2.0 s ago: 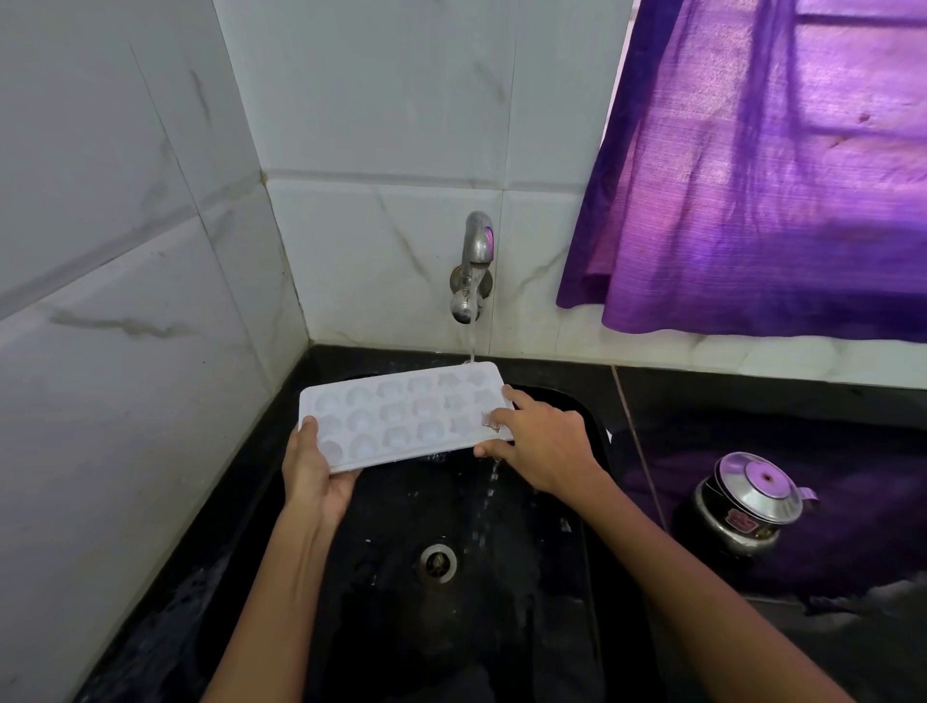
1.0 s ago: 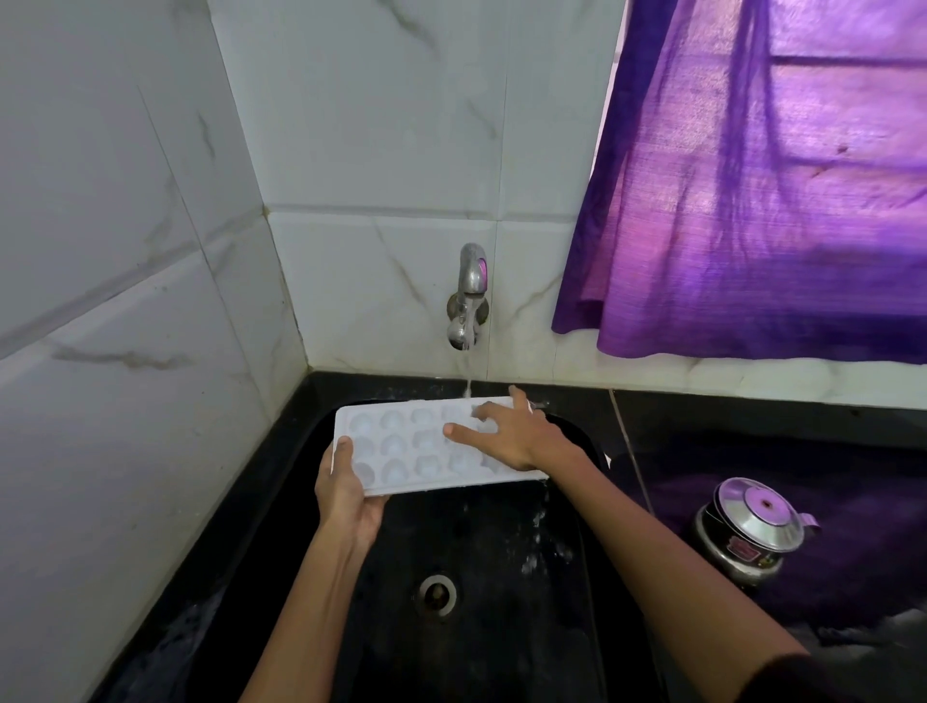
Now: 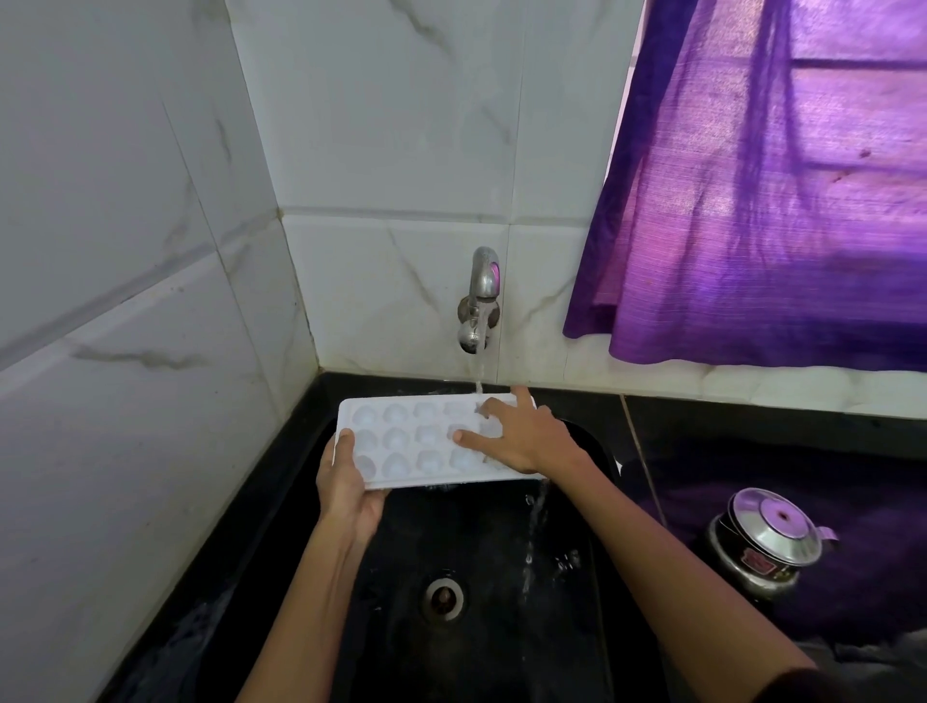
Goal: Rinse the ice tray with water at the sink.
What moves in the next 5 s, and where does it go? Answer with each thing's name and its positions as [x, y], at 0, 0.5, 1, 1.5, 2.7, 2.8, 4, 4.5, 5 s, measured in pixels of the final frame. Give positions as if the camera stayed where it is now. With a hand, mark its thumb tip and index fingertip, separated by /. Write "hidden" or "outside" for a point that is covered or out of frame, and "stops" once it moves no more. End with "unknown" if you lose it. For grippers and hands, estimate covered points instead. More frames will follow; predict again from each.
white ice cube tray: [440, 438] [450, 440] [440, 437] [433, 434] [463, 434] [464, 434] [466, 436] [471, 447] [469, 446]
left hand: [351, 431]/[361, 423] [363, 430]/[371, 423] [351, 432]/[358, 425] [344, 431]/[353, 423] [374, 429]/[385, 420] [376, 431]/[386, 422] [379, 429]/[386, 423] [384, 437]/[389, 430] [385, 439]/[389, 431]
right hand: [458, 432]/[476, 413] [487, 503]/[488, 433] [481, 487]/[478, 426] [478, 484]/[480, 429] [510, 477]/[508, 455] [505, 477]/[512, 450] [473, 437]/[468, 414] [475, 448]/[475, 424] [483, 506]/[477, 445]

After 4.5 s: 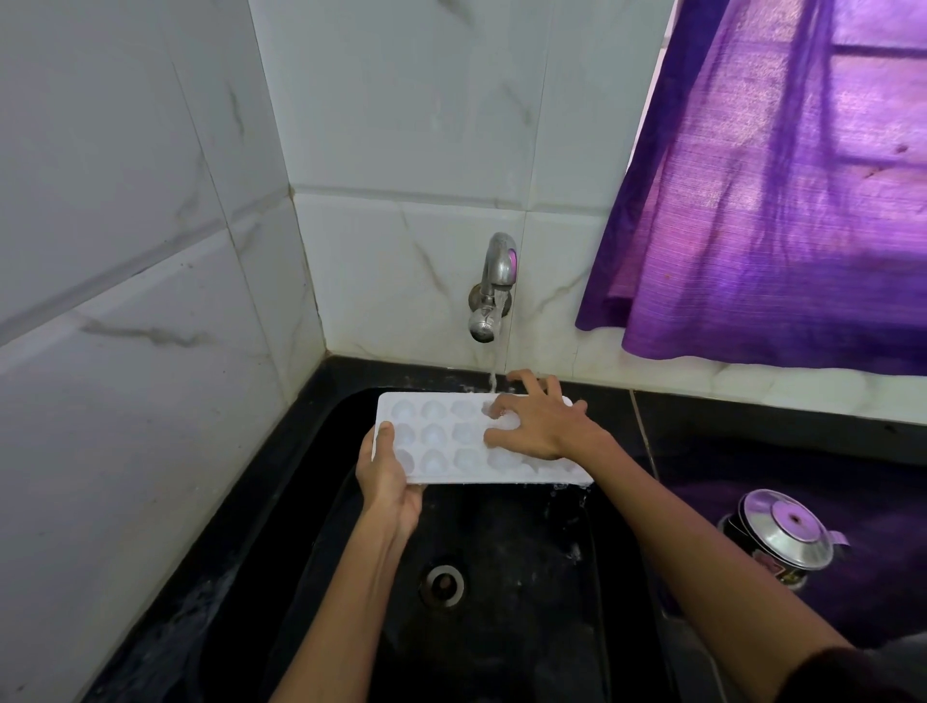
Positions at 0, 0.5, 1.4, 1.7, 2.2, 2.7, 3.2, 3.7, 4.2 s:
white ice cube tray: [479, 436] [477, 436] [470, 420] [466, 424] [459, 428] [473, 419] [472, 417] [475, 415] [496, 423]
left hand: [392, 424]/[397, 416] [392, 425]/[397, 418] [383, 414]/[389, 406] [382, 415]/[384, 409] [375, 418]/[381, 412] [387, 410]/[396, 404] [387, 408]/[396, 402] [389, 405]/[396, 400] [414, 412]/[425, 410]
right hand: [483, 438]/[484, 414] [490, 496]/[485, 435] [479, 473]/[478, 419] [475, 477]/[478, 424] [479, 478]/[481, 445] [480, 460]/[488, 441] [487, 462]/[484, 438] [497, 454]/[492, 440] [504, 453]/[516, 443]

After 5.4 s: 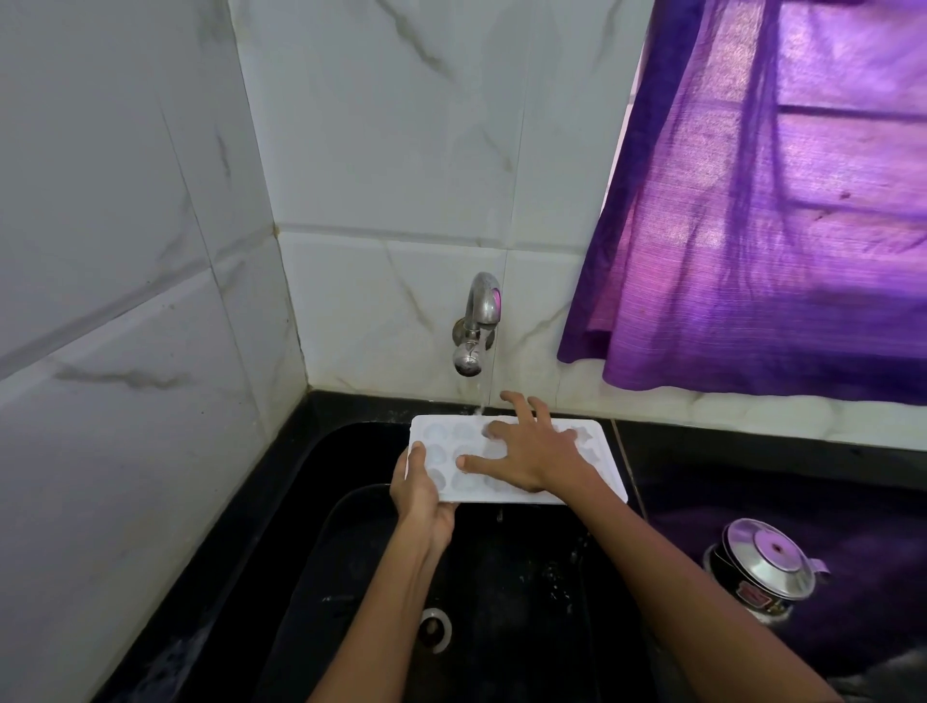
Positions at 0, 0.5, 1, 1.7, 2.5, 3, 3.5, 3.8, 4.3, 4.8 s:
white ice cube tray: [511, 458] [512, 456] [510, 460] [499, 464] [496, 460] [493, 455] [515, 465] [504, 506] [502, 508] [518, 498]
left hand: [424, 443]/[434, 439] [425, 443]/[432, 437] [423, 446]/[429, 442] [412, 450]/[416, 446] [409, 447]/[413, 443] [404, 448]/[417, 446] [419, 456]/[442, 455] [415, 491]/[433, 488] [410, 495]/[426, 496] [418, 486]/[444, 483]
right hand: [458, 461]/[481, 437] [461, 459]/[483, 438] [490, 450]/[481, 456] [481, 454]/[473, 458] [470, 506]/[477, 481] [473, 498]/[475, 473] [488, 511]/[496, 494] [488, 551]/[493, 536] [465, 516]/[485, 508] [445, 513]/[453, 476]

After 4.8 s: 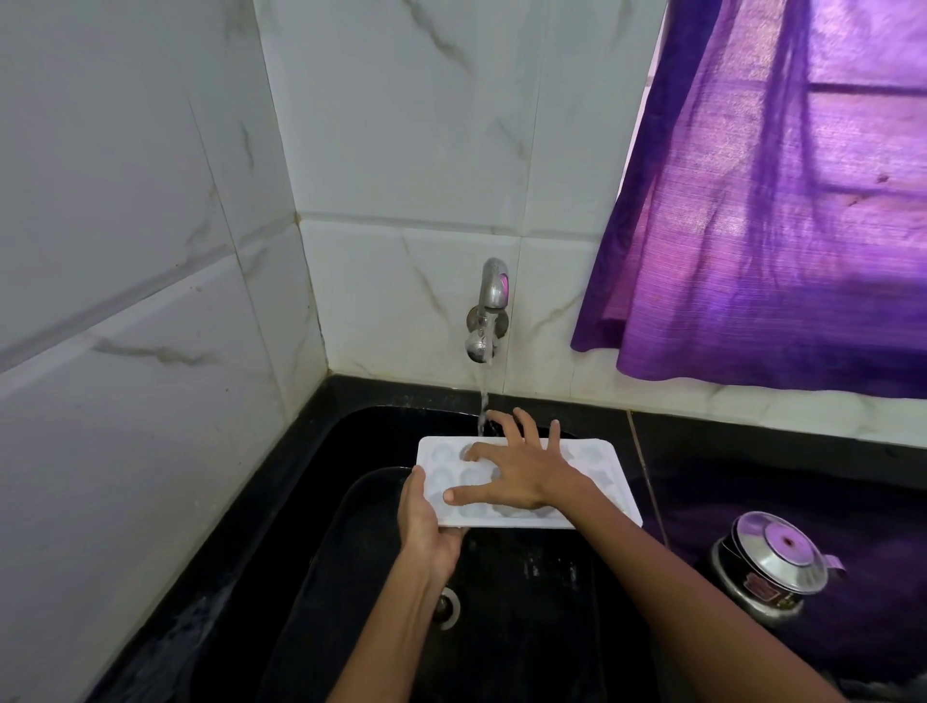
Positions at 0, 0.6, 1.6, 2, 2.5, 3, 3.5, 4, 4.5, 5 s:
white ice cube tray: [524, 481] [528, 480] [518, 483] [519, 483] [528, 483] [526, 480] [531, 480] [538, 487] [541, 492] [554, 495]
left hand: [426, 465]/[452, 465] [430, 463]/[452, 460] [421, 467]/[439, 463] [421, 468]/[440, 465] [430, 468]/[446, 463] [427, 466]/[444, 462] [430, 465]/[445, 462] [440, 471]/[454, 467] [443, 472]/[456, 466] [452, 471]/[464, 466]
right hand: [450, 491]/[461, 458] [446, 485]/[462, 454] [470, 481]/[454, 482] [460, 485]/[455, 484] [465, 474]/[475, 490] [483, 481]/[465, 496] [483, 506]/[463, 501] [501, 497]/[482, 498] [482, 466]/[445, 452] [476, 462]/[462, 450]

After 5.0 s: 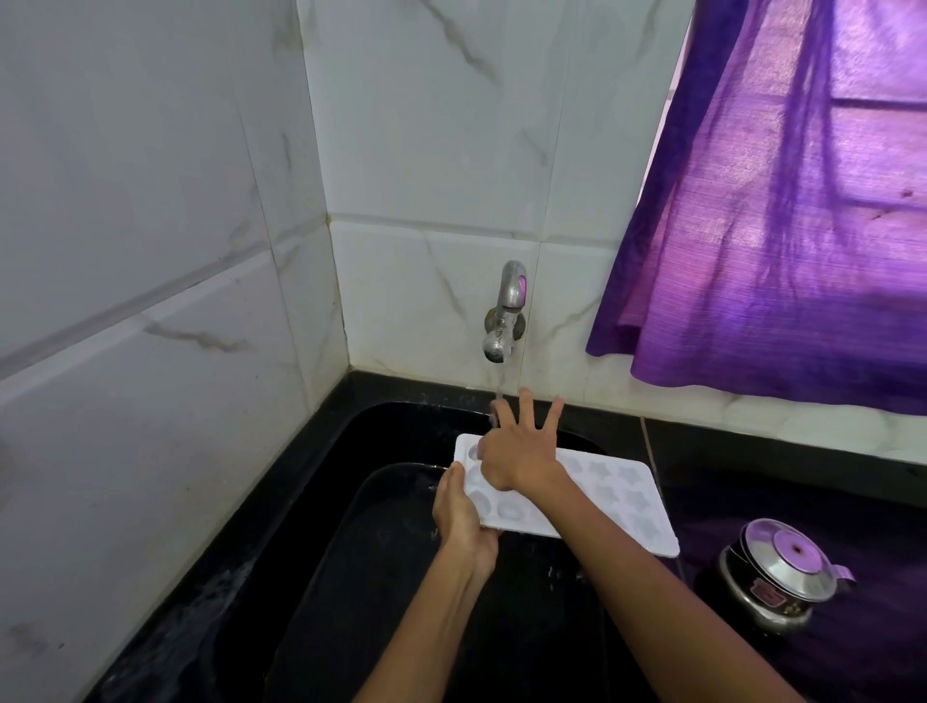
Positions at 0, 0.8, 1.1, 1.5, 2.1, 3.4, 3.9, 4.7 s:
white ice cube tray: [563, 491] [555, 487] [556, 485] [556, 490] [554, 490] [494, 466] [477, 457] [466, 460]
left hand: [466, 463]/[477, 460] [458, 461]/[470, 458] [456, 459]/[469, 456] [459, 465]/[473, 463] [457, 467]/[481, 468] [401, 452]/[422, 448] [392, 444]/[412, 443] [382, 445]/[402, 443]
right hand: [488, 455]/[476, 444] [490, 484]/[458, 471] [491, 477]/[458, 465] [494, 484]/[462, 472] [462, 515]/[452, 511] [551, 406]/[531, 397] [492, 335]/[486, 340] [493, 326]/[482, 339]

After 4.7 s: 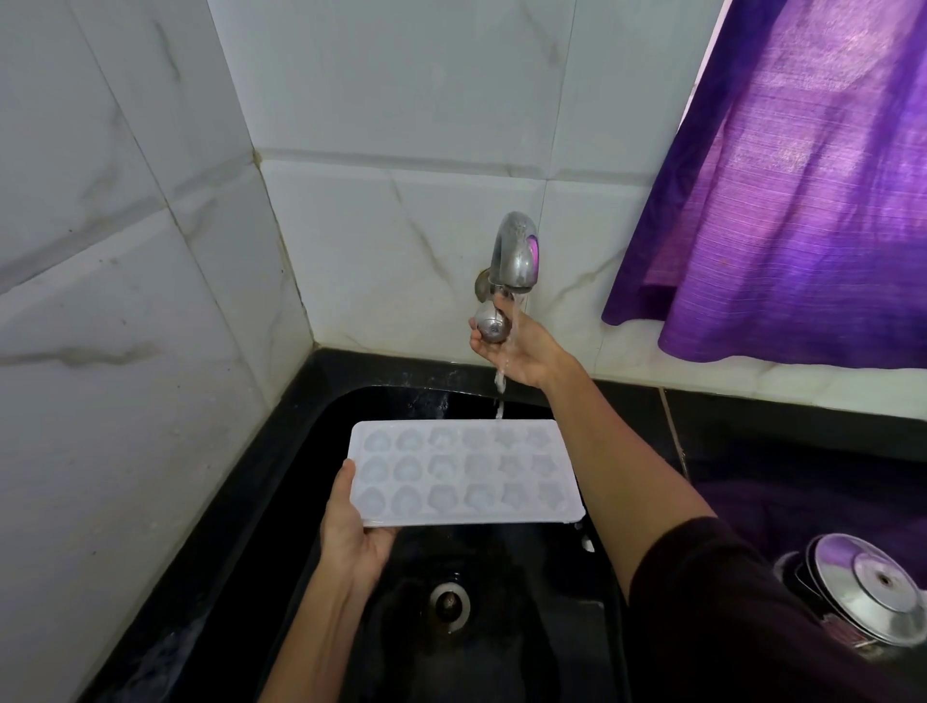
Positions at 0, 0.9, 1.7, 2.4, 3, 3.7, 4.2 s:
white ice cube tray: [462, 470] [486, 494] [505, 624] [509, 672] [525, 670] [529, 696] [540, 684]
left hand: [356, 460]/[381, 453] [368, 480]/[399, 469] [383, 615]/[401, 601] [362, 676]/[377, 685] [366, 682]/[377, 686] outside/[366, 659] outside/[358, 680]
right hand: [488, 297]/[474, 313] [602, 475]/[568, 467] [628, 617]/[605, 591] [641, 689]/[643, 686] outside outside outside

